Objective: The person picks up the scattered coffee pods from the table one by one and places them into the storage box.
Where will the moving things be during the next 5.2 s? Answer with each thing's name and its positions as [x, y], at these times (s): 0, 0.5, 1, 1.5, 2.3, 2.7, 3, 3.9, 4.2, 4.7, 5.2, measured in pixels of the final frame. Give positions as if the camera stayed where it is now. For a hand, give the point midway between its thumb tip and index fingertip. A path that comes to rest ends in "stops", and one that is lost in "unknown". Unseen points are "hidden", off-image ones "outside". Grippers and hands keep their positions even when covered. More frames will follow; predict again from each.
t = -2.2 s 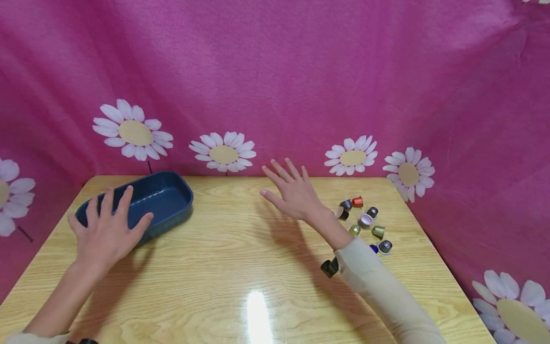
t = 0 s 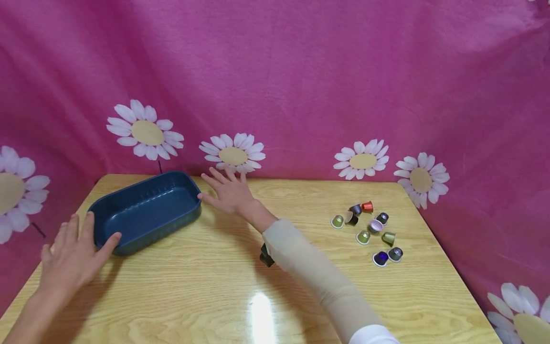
dark blue plastic storage box: [145, 212] [145, 212] [145, 212] [147, 213] [148, 213] [148, 213] [151, 212] [166, 202] [171, 200] [180, 198] [193, 198]
left hand: [115, 220] [113, 224] [106, 226] [107, 226] [110, 225] stops

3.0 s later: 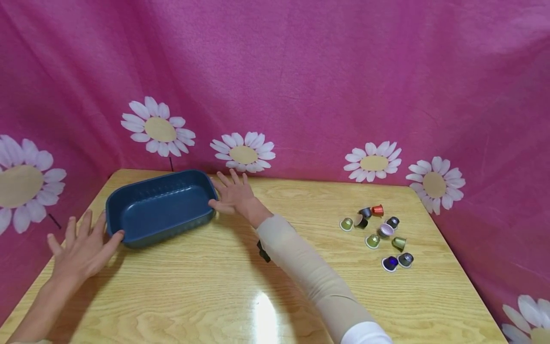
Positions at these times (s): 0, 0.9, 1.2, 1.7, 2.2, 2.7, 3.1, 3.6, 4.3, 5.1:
dark blue plastic storage box: [162, 207] [176, 199] [182, 197] [191, 195] [204, 196] [214, 196] [221, 199] [230, 200] [238, 204] [250, 210]

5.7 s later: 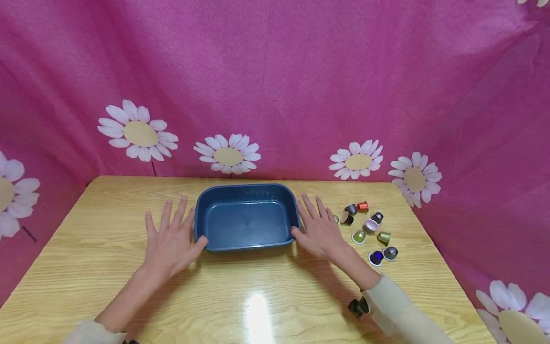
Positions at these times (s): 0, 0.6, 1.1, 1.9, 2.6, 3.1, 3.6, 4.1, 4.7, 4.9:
dark blue plastic storage box: [247, 218] [256, 224] [262, 229] [265, 232] stops
left hand: [206, 220] [215, 225] [221, 229] [224, 232] unknown
right hand: [297, 211] [305, 217] [311, 223] [313, 226] [313, 227] [314, 227] [314, 227] [314, 227] [314, 225] [320, 222]

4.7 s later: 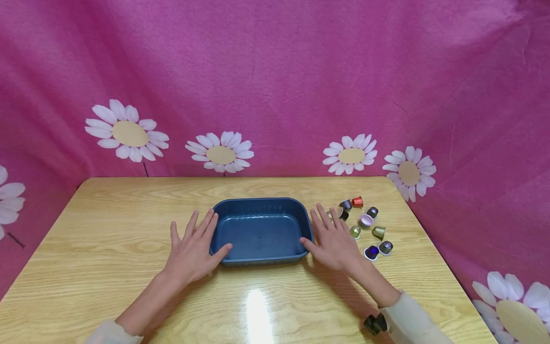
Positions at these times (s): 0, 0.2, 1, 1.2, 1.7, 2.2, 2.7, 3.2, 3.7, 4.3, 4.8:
shiny blue-purple coffee pod: [371, 252] [371, 252] [371, 252] [371, 252] [371, 252] [371, 252] [371, 251] [371, 252] [371, 252] [366, 252] [361, 247]
right hand: [309, 222] [315, 219] [356, 228] [363, 233] [365, 239] [366, 242] [366, 245] [365, 247] [367, 248] [363, 246] [358, 242]

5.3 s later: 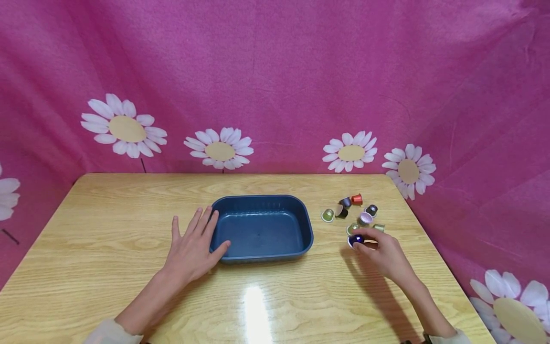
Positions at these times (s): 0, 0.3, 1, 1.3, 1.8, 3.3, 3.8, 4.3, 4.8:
shiny blue-purple coffee pod: [356, 241] [353, 237] [340, 231] [333, 228] [320, 223] [285, 207] [274, 201] [263, 198] [255, 195]
right hand: [352, 236] [350, 233] [337, 228] [330, 225] [317, 220] [285, 205] [275, 199] [264, 196] [255, 194]

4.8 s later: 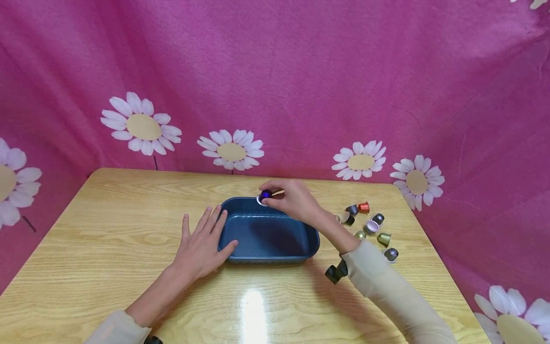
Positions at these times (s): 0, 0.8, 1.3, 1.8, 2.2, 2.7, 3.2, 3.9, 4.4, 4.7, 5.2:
shiny blue-purple coffee pod: [265, 197] [250, 198] [246, 202] [242, 205] [240, 209] [236, 214] [236, 219] stops
right hand: [265, 196] [252, 197] [247, 200] [244, 203] [242, 207] [240, 212] [239, 216] [240, 216] [239, 217] [239, 215] [246, 210]

